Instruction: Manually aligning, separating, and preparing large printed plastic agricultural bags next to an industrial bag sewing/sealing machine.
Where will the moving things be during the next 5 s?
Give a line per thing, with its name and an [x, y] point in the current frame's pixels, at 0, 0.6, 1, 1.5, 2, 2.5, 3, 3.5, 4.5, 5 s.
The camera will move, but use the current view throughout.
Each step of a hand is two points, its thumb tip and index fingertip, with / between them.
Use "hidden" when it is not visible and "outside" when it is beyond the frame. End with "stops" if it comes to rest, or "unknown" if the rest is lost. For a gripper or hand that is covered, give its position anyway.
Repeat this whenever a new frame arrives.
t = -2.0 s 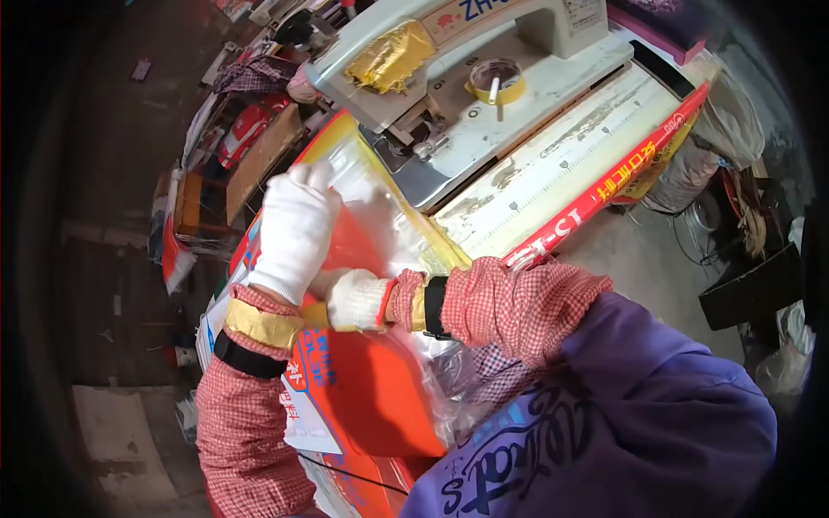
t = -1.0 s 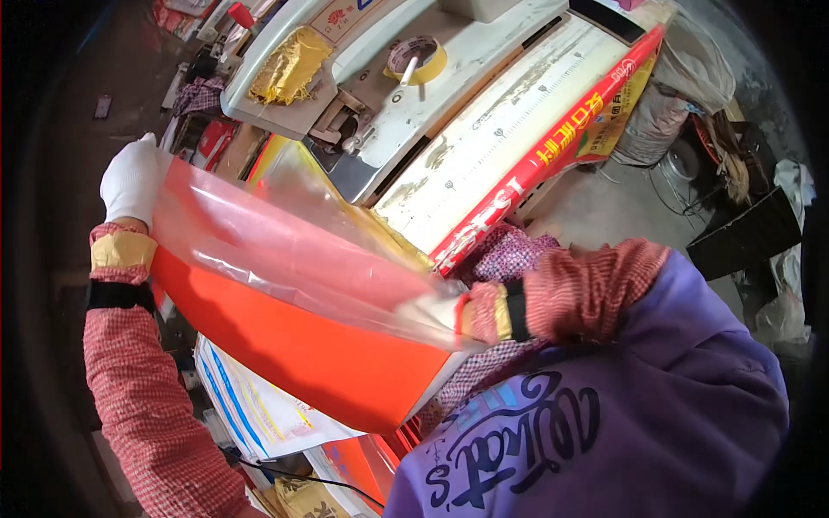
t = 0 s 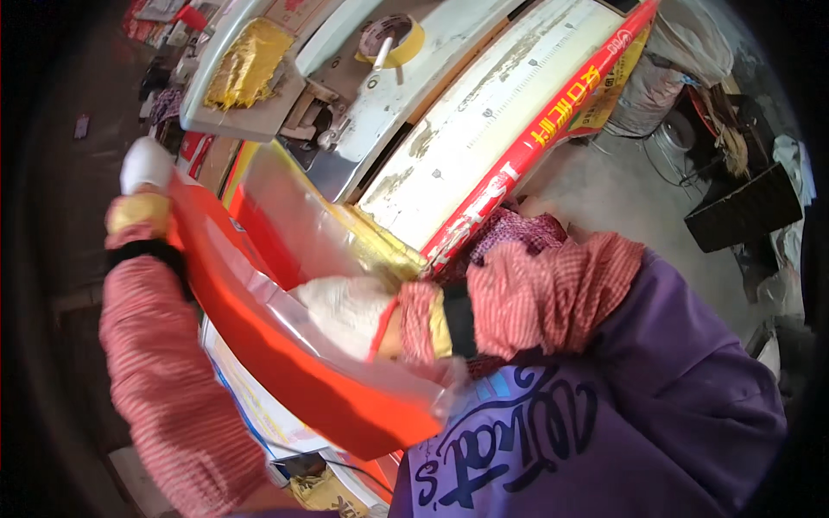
red and white printed bag with clear liner: [304, 350] [387, 326] [385, 322] [372, 323] [355, 306] [289, 257] [269, 184] [285, 283] [251, 298] [257, 263]
left hand: [153, 164]/[151, 169] [275, 157]/[277, 144] [277, 155]/[280, 140] [289, 148]/[290, 143] [280, 142]/[281, 135] [251, 172]/[258, 164] [347, 306]/[341, 301] [450, 434]/[443, 430] [359, 464]/[349, 456] [431, 423]/[421, 413]
right hand: [318, 326]/[317, 322] [441, 214]/[450, 214] [453, 253]/[455, 237] [453, 255]/[450, 231] [443, 254]/[451, 250] [340, 166]/[339, 155] [346, 162]/[342, 156] [373, 326]/[382, 312] [315, 236]/[312, 233] [327, 187]/[330, 194]

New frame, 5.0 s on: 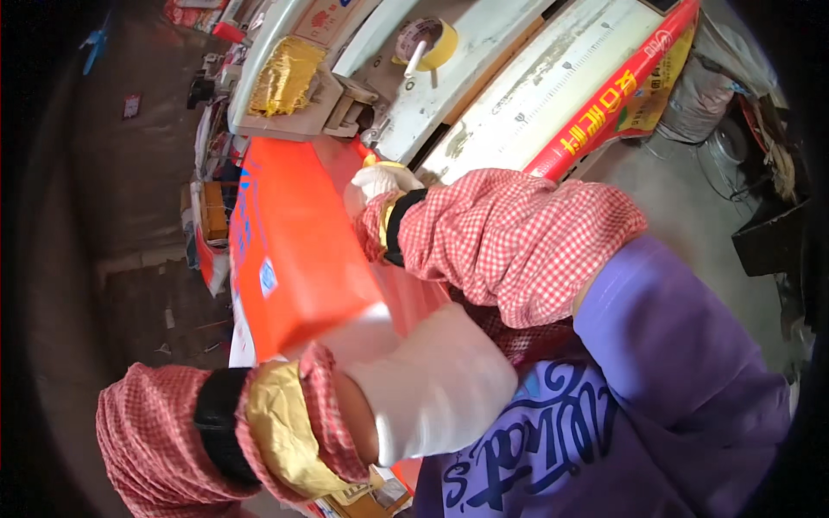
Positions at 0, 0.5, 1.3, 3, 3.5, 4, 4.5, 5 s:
red and white printed bag with clear liner: [301, 246] [272, 205] [232, 213] [293, 360] [309, 367] [300, 440] [393, 460] [404, 422]
left hand: [429, 403]/[423, 392] [401, 318]/[397, 298] [353, 177]/[352, 179] [294, 401]/[293, 392] [357, 453]/[346, 449] [337, 485]/[333, 471] [480, 478]/[480, 472] [482, 450]/[479, 454]
right hand: [372, 179]/[375, 185] [368, 189]/[370, 189] [368, 194]/[362, 178] [285, 258]/[265, 224] [380, 269]/[357, 250] [362, 306]/[346, 288] [396, 369]/[400, 360] [441, 323]/[443, 318]

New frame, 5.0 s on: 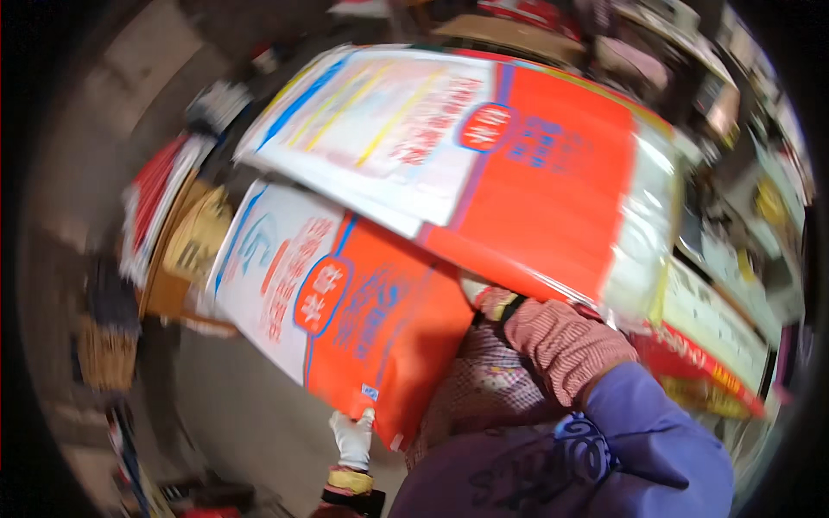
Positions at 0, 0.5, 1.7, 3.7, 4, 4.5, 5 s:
red and white printed bag with clear liner: [339, 300] [347, 297] [442, 352] stops
red and white printed bag with clear liner: [466, 142] [466, 142] [504, 164] [437, 217] [464, 157] [490, 154] [453, 159]
left hand: [369, 409]/[356, 406] [354, 373]/[339, 357] [581, 323]/[593, 320] [657, 157]/[670, 164] [654, 60]/[645, 53] [696, 28]/[685, 17] [704, 57]/[692, 43]
right hand: [464, 285]/[467, 283] [454, 271]/[452, 269] [619, 290]/[618, 288] [585, 209]/[577, 176] [510, 227]/[500, 231] [604, 304]/[600, 290] [662, 286]/[669, 251]

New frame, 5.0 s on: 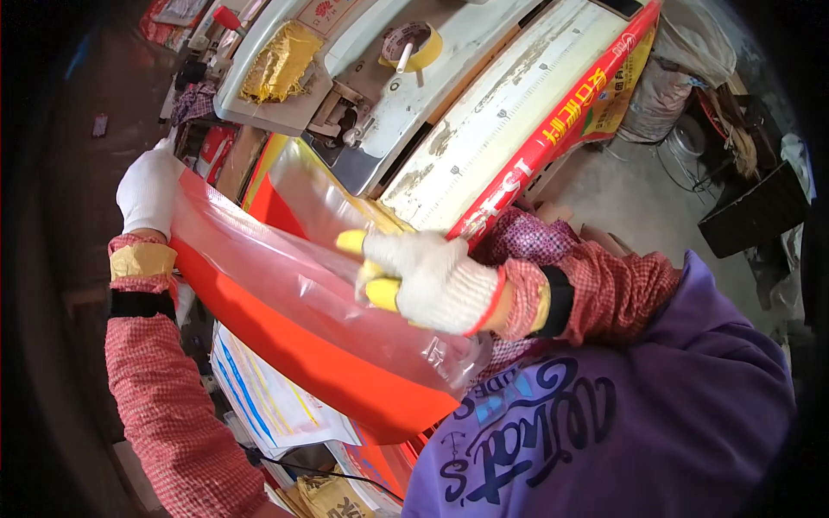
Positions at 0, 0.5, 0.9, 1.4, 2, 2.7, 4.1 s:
red and white printed bag with clear liner: [304, 330] [298, 324] [385, 310] [390, 300] [360, 292] [289, 176] [291, 268]
left hand: [166, 155]/[163, 155] [163, 155]/[159, 163] [302, 160]/[299, 155] [308, 155]/[314, 146] [283, 138]/[280, 135] [406, 278]/[413, 231] [413, 437]/[411, 427]
right hand: [368, 295]/[351, 247] [347, 319]/[349, 306] [476, 277]/[466, 270] [504, 263]/[493, 238] [437, 233]/[416, 207] [352, 173]/[349, 170] [335, 212]/[341, 206]

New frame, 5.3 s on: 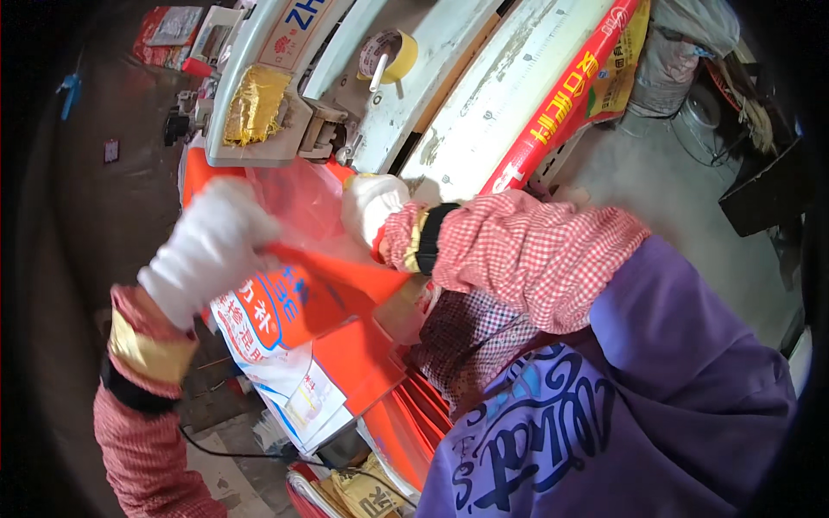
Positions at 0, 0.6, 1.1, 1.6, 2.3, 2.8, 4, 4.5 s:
red and white printed bag with clear liner: [298, 265] [198, 267] [159, 315] [220, 370] [303, 415] [287, 442] [409, 473] [405, 449]
left hand: [290, 286]/[296, 261] [355, 215]/[350, 219] [194, 371]/[188, 372] [316, 350]/[288, 337] [385, 454]/[369, 437] [433, 454]/[426, 446] [509, 466]/[527, 472] [496, 455]/[488, 467]
right hand: [362, 205]/[360, 199] [343, 205]/[336, 194] [327, 213]/[323, 206] [323, 228]/[315, 216] [386, 276]/[387, 270] [318, 287]/[316, 293] [421, 364]/[423, 360] [433, 352]/[434, 348]

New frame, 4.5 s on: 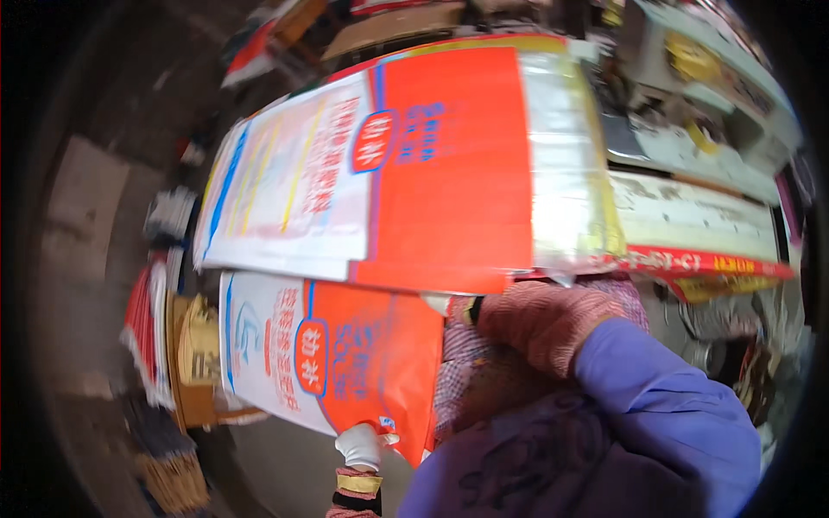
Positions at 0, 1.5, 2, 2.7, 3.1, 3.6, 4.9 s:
red and white printed bag with clear liner: [330, 356] [442, 391] stops
red and white printed bag with clear liner: [389, 162] [391, 155] [387, 152] [387, 157] [387, 153] [421, 185] [384, 243]
left hand: [395, 433]/[372, 437] [541, 336]/[542, 334] [532, 202]/[539, 157] [521, 299]/[539, 293] [550, 228]/[540, 207] [365, 82]/[365, 91] [563, 124]/[566, 122]
right hand: [436, 295]/[438, 293] [591, 172]/[579, 175] [556, 229]/[549, 219] [593, 148]/[581, 171] [542, 176]/[556, 184] [588, 163]/[594, 145] [470, 168]/[463, 148]

